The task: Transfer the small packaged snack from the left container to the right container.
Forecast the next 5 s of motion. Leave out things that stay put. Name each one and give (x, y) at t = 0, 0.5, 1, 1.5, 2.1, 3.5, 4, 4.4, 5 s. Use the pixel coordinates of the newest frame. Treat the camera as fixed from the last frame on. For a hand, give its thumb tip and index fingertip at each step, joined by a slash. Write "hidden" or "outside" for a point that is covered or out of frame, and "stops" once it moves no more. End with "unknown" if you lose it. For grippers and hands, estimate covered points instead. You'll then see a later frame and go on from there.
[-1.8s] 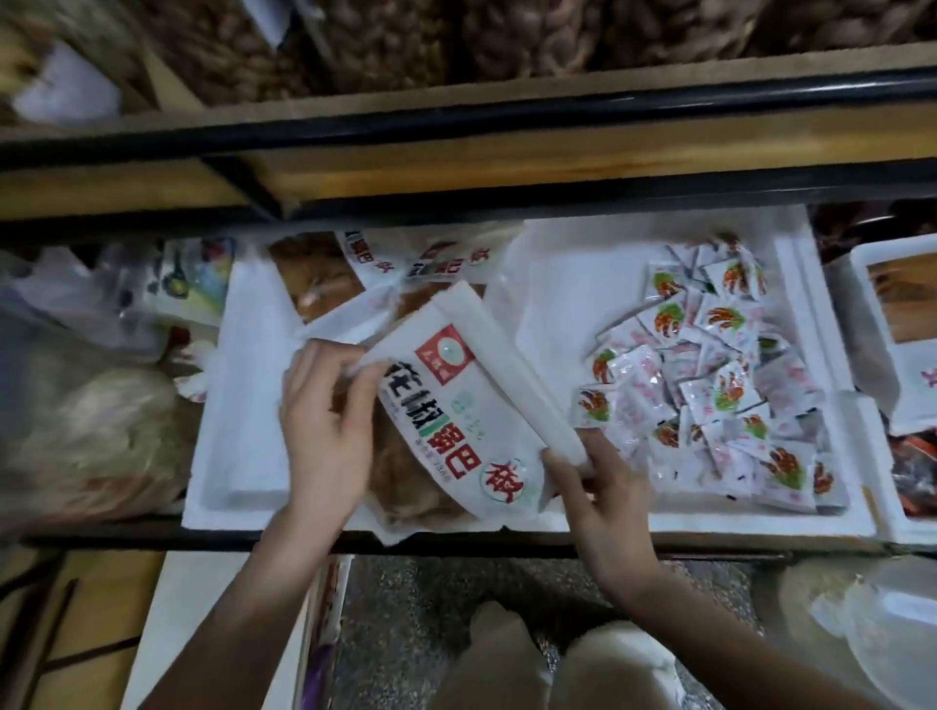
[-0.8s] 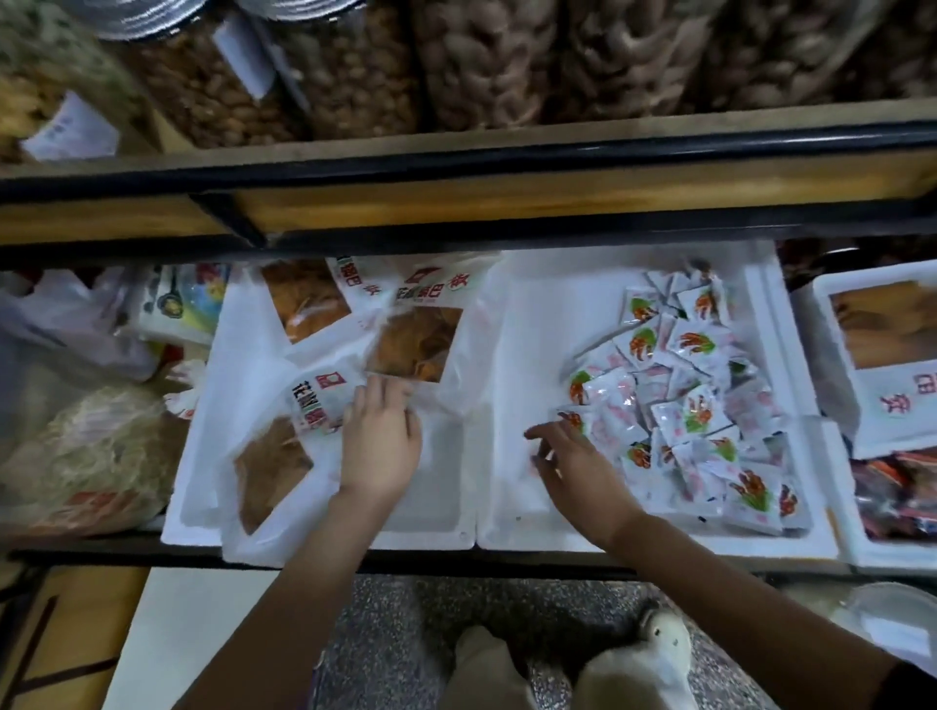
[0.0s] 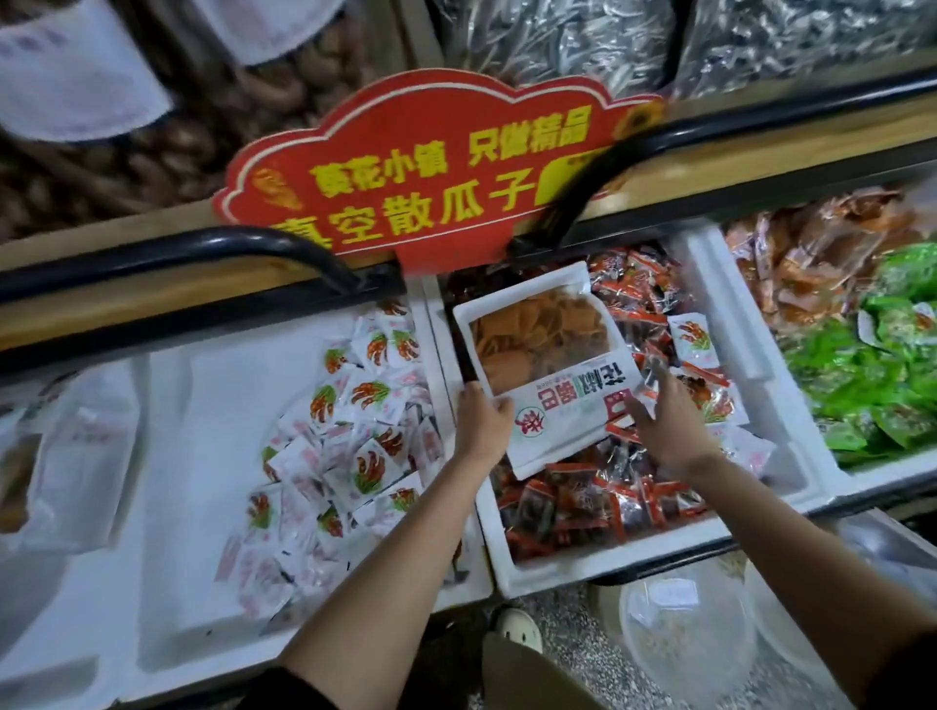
large white bag of rice crackers: (549, 366) (556, 361) (498, 397) (132, 601) outside outside outside stops
left hand: (506, 391)/(489, 392) (480, 354)/(483, 375) (409, 367)/(417, 387) (46, 591)/(39, 618) outside outside (188, 672)/(185, 643) (457, 511)/(453, 488) (656, 415)/(630, 392)
right hand: (626, 398)/(648, 368) (629, 338)/(630, 323) (583, 388)/(587, 388) (252, 544)/(250, 549) outside outside/(74, 706) (300, 606)/(304, 587) (599, 499)/(593, 464) (716, 422)/(737, 385)

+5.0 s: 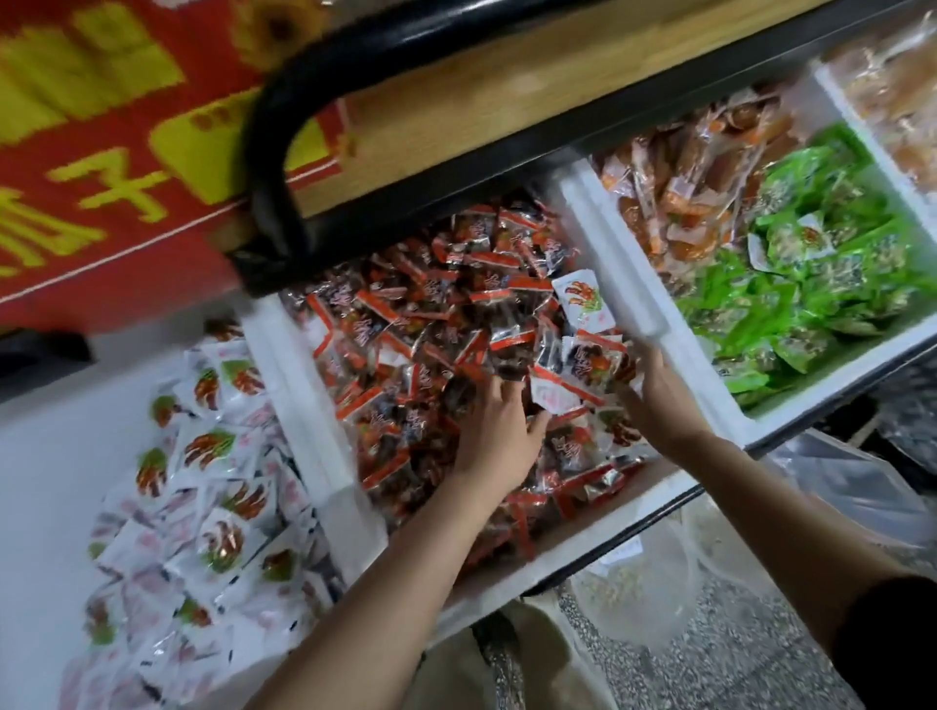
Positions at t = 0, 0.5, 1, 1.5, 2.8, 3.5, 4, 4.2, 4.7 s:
small white snack packet: (553, 392) (561, 378) (487, 377) (210, 555) hidden hidden hidden hidden hidden
small white snack packet: (597, 362) (614, 379) (623, 342) (308, 551) hidden hidden hidden hidden hidden
bunch of small white snack packets: (618, 427) (618, 427) (618, 427) (618, 427) (625, 434) (578, 447) (495, 464) (493, 470) (408, 489)
small white snack packet: hidden hidden hidden hidden hidden hidden (579, 426) (578, 415) (510, 410)
left hand: (550, 403)/(522, 377) (564, 373)/(543, 361) (475, 367)/(480, 344) (175, 587)/(205, 574) (598, 429)/(598, 401) (584, 450)/(574, 426) (507, 460)/(495, 448) (505, 463)/(494, 460) (421, 484)/(397, 470)
right hand: (618, 391)/(634, 345) (612, 386)/(618, 354) (623, 338)/(626, 318) (315, 533)/(309, 499) (630, 438)/(645, 397) (653, 475)/(644, 432) (583, 435)/(617, 457) (602, 422)/(616, 443) (548, 413)/(558, 436)

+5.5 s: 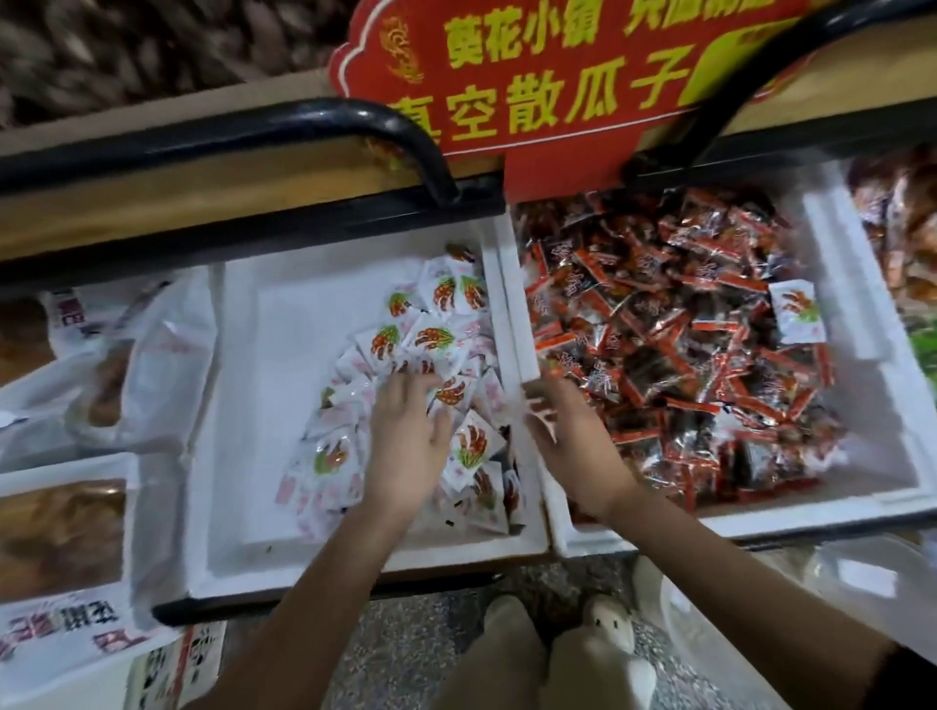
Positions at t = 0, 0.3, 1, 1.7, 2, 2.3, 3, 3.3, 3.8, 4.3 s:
small white snack packet: hidden hidden (674, 419) (709, 440) (725, 402) (747, 367) (707, 331) (703, 331) (762, 368) (742, 374)
small white snack packet: hidden hidden hidden (840, 421) (856, 434) (788, 403) (722, 344) (720, 346) (780, 389) (760, 392)
small white snack packet: (796, 310) (796, 310) (796, 310) (796, 310) (796, 310) (796, 310) (780, 307) (813, 326) (781, 384) (749, 440)
left hand: (440, 408)/(440, 381) (642, 461)/(641, 423) (672, 427)/(658, 400) (712, 440)/(688, 402) (723, 408)/(714, 397) (746, 365)/(744, 367) (741, 353)/(708, 335) (757, 339)/(696, 329) (809, 411)/(774, 379) (768, 408)/(755, 383)
right hand: (526, 415)/(520, 386) (691, 485)/(717, 429) (714, 423)/(715, 417) (878, 389)/(879, 406) (883, 404)/(902, 421) (816, 383)/(825, 381) (770, 327)/(789, 293) (814, 333)/(827, 321) (771, 460)/(790, 398) (804, 434)/(818, 410)

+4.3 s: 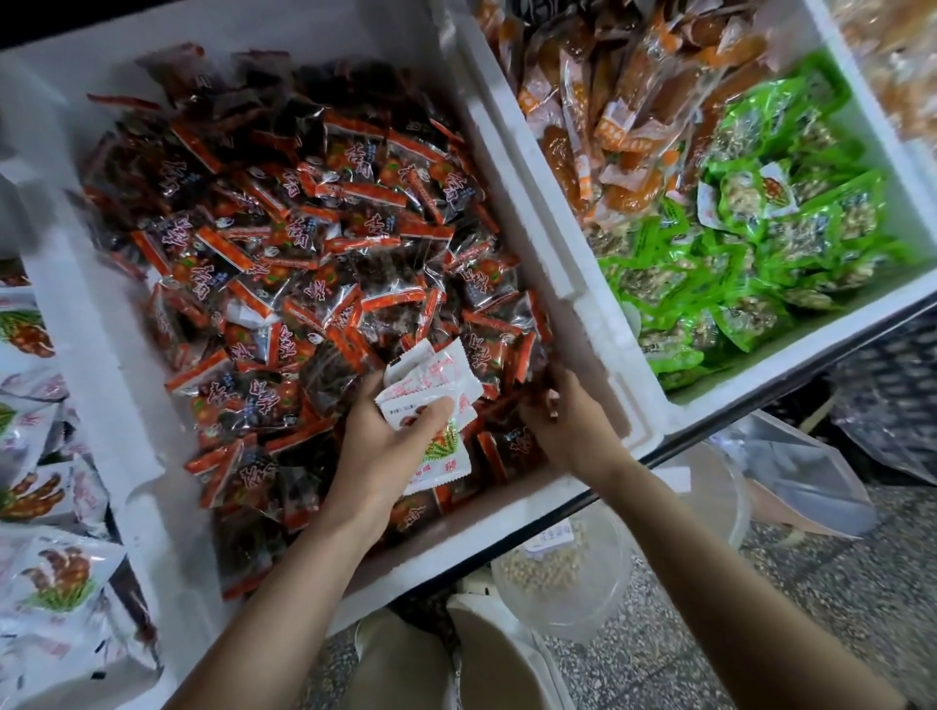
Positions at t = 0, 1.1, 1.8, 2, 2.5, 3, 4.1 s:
small white snack packet: (410, 363) (376, 340) (346, 361) (317, 391) outside outside hidden
small white snack packet: (436, 381) (407, 356) (379, 377) (350, 402) (3, 593) outside hidden
small white snack packet: (433, 447) (397, 423) (377, 447) (353, 472) (13, 675) outside hidden
small white snack packet: hidden (562, 429) (545, 387) (476, 425) (200, 567) outside hidden
left hand: (447, 399)/(431, 369) (417, 379)/(394, 342) (392, 399)/(371, 362) (361, 420)/(348, 388) (10, 610)/outside outside outside
right hand: (522, 403)/(540, 365) (543, 443)/(542, 405) (544, 399)/(543, 375) (477, 430)/(489, 408) (205, 567)/(189, 524) outside/(6, 494) outside

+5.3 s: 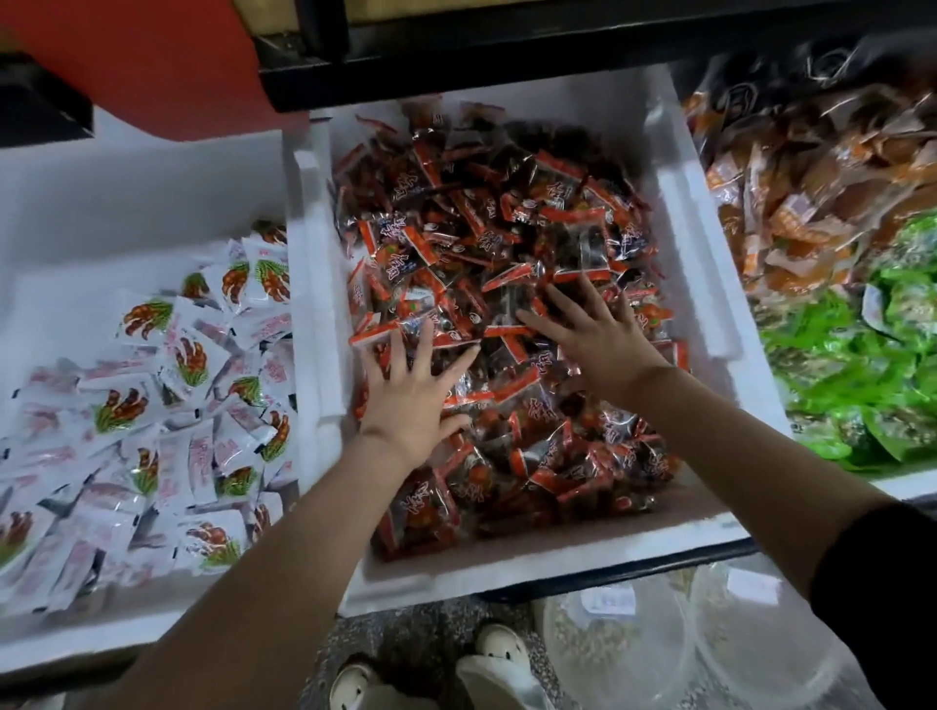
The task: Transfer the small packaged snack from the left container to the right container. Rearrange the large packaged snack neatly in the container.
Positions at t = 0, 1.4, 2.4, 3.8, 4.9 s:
left hand: (474, 409)/(476, 334) outside outside outside outside
right hand: (549, 384)/(520, 298) outside outside outside outside

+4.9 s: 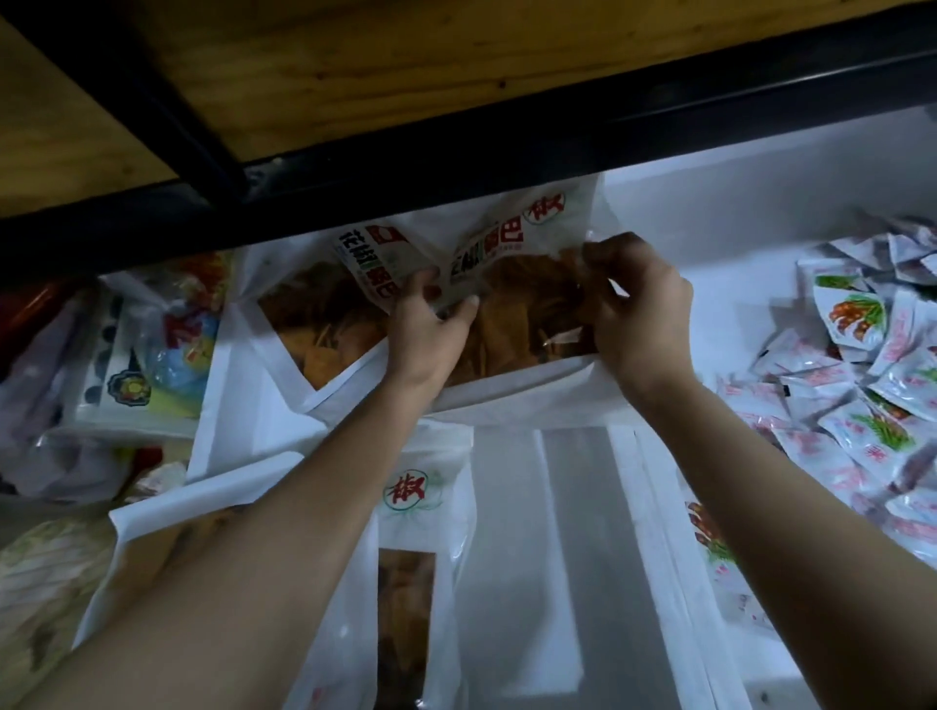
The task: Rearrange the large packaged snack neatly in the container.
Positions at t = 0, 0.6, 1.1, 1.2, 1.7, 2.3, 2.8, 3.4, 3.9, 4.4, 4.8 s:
large white bag of rice crackers: (417, 564) (417, 564) (417, 564) (417, 564) (417, 564) (417, 564) (417, 564) (417, 564) (417, 564) (417, 564) (434, 590)
large white bag of rice crackers: (220, 586) (220, 586) (220, 586) (220, 586) (220, 586) (220, 586) (220, 586) (220, 586) (220, 586) (220, 586) (221, 704)
large white bag of rice crackers: (340, 315) (334, 317) (337, 315) (339, 312) (317, 307) (306, 302) stops
large white bag of rice crackers: (520, 300) (530, 299) (530, 299) (530, 299) (530, 299) (520, 306) (509, 295) (472, 270) (466, 268) (458, 275) (458, 275)
left hand: (469, 291)/(443, 265) (270, 340)/(271, 309) (272, 321)/(257, 289) (276, 316)/(267, 299) (242, 347)/(225, 352) (357, 323)/(365, 312) (458, 298)/(450, 310) (441, 297)/(411, 272) (432, 313)/(406, 272) (260, 373)/(266, 354) (165, 600)/(171, 589)
right hand: (589, 270)/(576, 259) (371, 383)/(388, 343) (332, 388)/(360, 360) (331, 388)/(362, 360) (351, 354)/(359, 301) (497, 360)/(484, 286) (550, 319)/(599, 242) (498, 305)/(516, 259) (497, 314)/(467, 249) (451, 473)/(474, 433) (453, 574)/(478, 531)

